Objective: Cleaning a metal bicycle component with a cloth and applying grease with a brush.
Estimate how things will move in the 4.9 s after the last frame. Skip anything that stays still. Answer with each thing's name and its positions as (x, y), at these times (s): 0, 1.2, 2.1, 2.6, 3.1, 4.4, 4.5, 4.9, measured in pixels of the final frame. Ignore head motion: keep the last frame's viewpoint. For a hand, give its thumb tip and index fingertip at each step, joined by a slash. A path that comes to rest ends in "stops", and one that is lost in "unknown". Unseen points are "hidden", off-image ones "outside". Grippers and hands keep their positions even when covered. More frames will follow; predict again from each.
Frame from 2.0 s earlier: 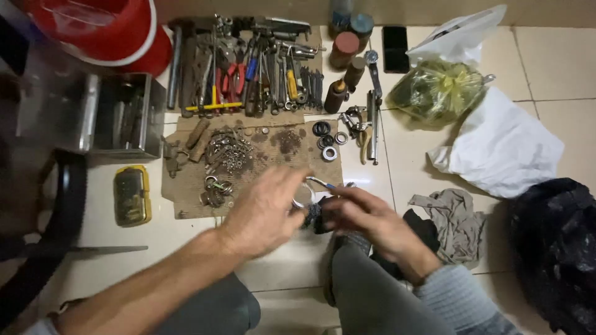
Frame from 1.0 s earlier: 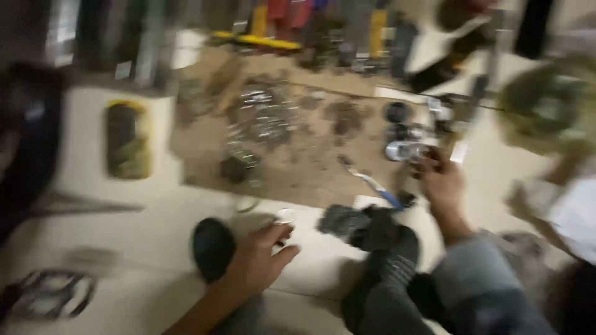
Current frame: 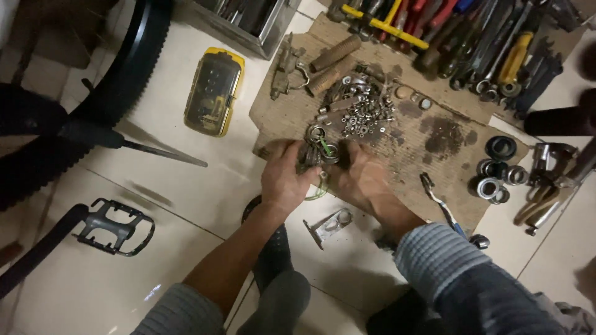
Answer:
toothbrush with blue and white handle: (441, 205) (441, 205) (441, 205) (441, 205) (441, 205) (439, 203) (434, 203) (458, 206)
metal bearing cup: hidden (365, 163) (436, 188) (451, 204) (494, 207) (396, 189) (397, 189) (401, 187)
bunch of metal rings on green wire: (316, 152) (336, 149) (322, 147) (320, 150) (316, 148) (329, 150) stops
left hand: (321, 169)/(301, 140) (335, 162)/(339, 153) (359, 181)/(356, 175) (342, 199)/(333, 196) (319, 192)/(317, 194) (400, 195)/(401, 185) stops
right hand: (323, 174)/(335, 149) (369, 189)/(368, 158) (426, 202)/(444, 174) (433, 216)/(450, 200) (480, 217)/(499, 196) (436, 210)/(450, 205) (436, 211)/(447, 205) (472, 215)/(468, 210)

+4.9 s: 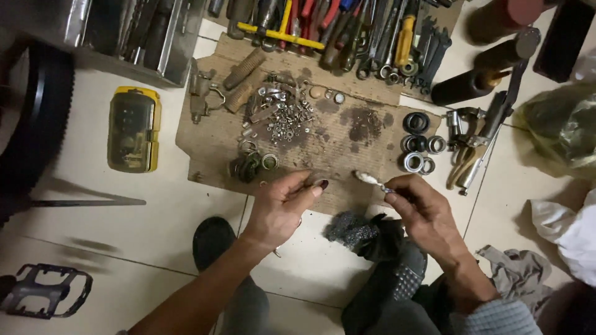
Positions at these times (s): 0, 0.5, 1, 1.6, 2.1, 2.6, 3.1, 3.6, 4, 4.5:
toothbrush with blue and white handle: (382, 187) (360, 185) (369, 188) (349, 190) (355, 187) (361, 194) (351, 188) stops
metal bearing cup: (319, 183) (324, 187) (319, 178) (323, 177) (324, 186) (316, 171) (322, 187) (316, 181) stops
left hand: (320, 189)/(320, 177) (324, 193)/(329, 184) (315, 185)/(323, 169) (319, 186)/(326, 168) (326, 190)/(337, 179) (312, 180)/(316, 159) (321, 189)/(324, 177) (318, 185)/(321, 174) (318, 188)/(323, 178) (323, 190)/(323, 180)
right hand: (389, 194)/(384, 190) (368, 188)/(363, 189) (378, 194)/(369, 193) (354, 209)/(352, 209) (364, 197)/(359, 191) (372, 210)/(366, 203) (364, 200)/(358, 196) (361, 200)/(354, 197) (362, 204)/(355, 199) (358, 196)/(348, 193)

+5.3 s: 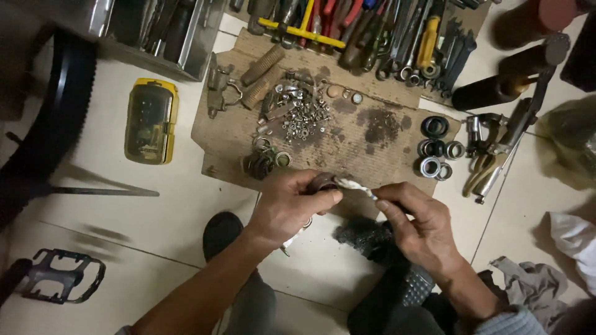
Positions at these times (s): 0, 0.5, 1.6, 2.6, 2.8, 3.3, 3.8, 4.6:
toothbrush with blue and white handle: (367, 192) (361, 193) (361, 191) (377, 184) (375, 185) (370, 190) (360, 193) (367, 207)
metal bearing cup: (325, 184) (326, 192) (325, 184) (326, 177) (326, 178) (318, 171) (331, 181) (330, 183)
left hand: (335, 197)/(329, 198) (342, 205)/(332, 211) (331, 186)/(318, 191) (324, 175)/(333, 154) (324, 187)/(329, 151) (327, 190)/(313, 140) (338, 199)/(330, 167) (336, 200)/(337, 171)
right hand: (379, 195)/(370, 198) (372, 198)/(363, 200) (369, 206)/(365, 201) (381, 202)/(377, 199) (380, 205)/(376, 199) (378, 211)/(375, 205) (370, 212)/(366, 207) (380, 224)/(372, 222)

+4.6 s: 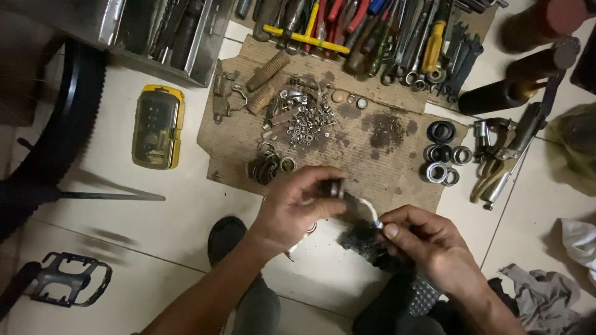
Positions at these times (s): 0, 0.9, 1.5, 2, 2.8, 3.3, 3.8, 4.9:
toothbrush with blue and white handle: (372, 214) (373, 204) (377, 207) (367, 208) (371, 223) (400, 193) (396, 208) (396, 208)
metal bearing cup: (335, 189) (340, 191) (343, 202) (340, 194) (344, 200) (317, 197) (341, 212) hidden
dark cloth rag: (384, 252) (384, 252) (384, 252) (384, 252) (384, 252) (384, 252) (423, 262) hidden
left hand: (342, 206)/(343, 176) (339, 198)/(340, 175) (337, 196)/(351, 193) (335, 185)/(344, 196) (352, 220)/(351, 189) (318, 191)/(321, 184) (340, 201)/(343, 207) unknown
right hand: (386, 230)/(378, 228) (387, 221)/(382, 216) (392, 218)/(391, 211) (379, 224)/(377, 223) (387, 234)/(378, 234) (407, 203)/(411, 195) (409, 260)/(418, 252) unknown

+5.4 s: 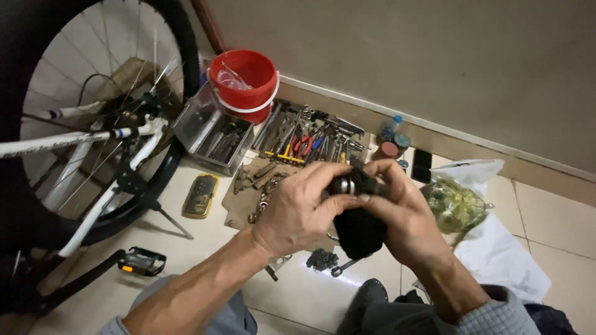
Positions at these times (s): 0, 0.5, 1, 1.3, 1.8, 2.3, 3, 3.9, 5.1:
metal bearing cup: (343, 186) (334, 192) (312, 181) (316, 183) (337, 195) (336, 191) (334, 185) hidden (335, 184)
dark cloth rag: (359, 219) (323, 224) (312, 184) (325, 188) (354, 188) (334, 174) (365, 177) (357, 173) (380, 172)
left hand: (358, 196)/(355, 173) (341, 205)/(334, 176) (328, 191)/(311, 155) (309, 193)/(317, 160) (345, 213)/(343, 194) (319, 186)/(325, 171) (327, 195)/(332, 179) (313, 188)/(323, 172) (332, 192)/(335, 179)
right hand: (358, 201)/(361, 174) (355, 203)/(351, 179) (353, 211)/(348, 159) (337, 201)/(338, 172) (357, 192)/(354, 176) (328, 195)/(335, 163) (336, 195)/(339, 169) (325, 195)/(335, 163) (347, 169)/(344, 189)

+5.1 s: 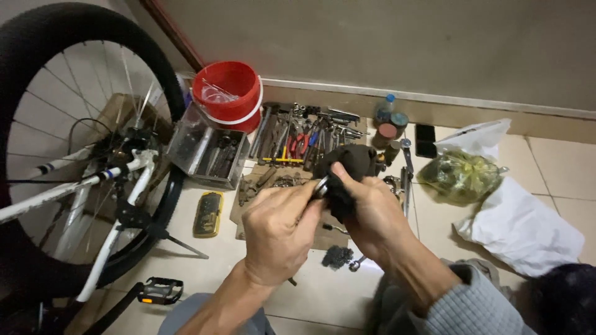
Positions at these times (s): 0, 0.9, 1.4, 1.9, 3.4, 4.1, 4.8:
metal bearing cup: (321, 187) (318, 185) (315, 185) (313, 183) hidden hidden (309, 182)
dark cloth rag: (346, 177) (340, 178) (338, 182) (344, 174) (326, 201) (313, 195) (330, 187)
left hand: (319, 196)/(320, 181) (310, 194)/(310, 176) (308, 196)/(307, 176) (311, 195)/(310, 177) (308, 196)/(309, 188) (297, 206)/(299, 217) (310, 194)/(307, 174)
right hand: (333, 167)/(335, 189) (326, 173)/(321, 178) (323, 173)/(326, 185) (342, 166)/(332, 156) (329, 173)/(317, 171) (315, 180)/(309, 170) (329, 175)/(330, 166)

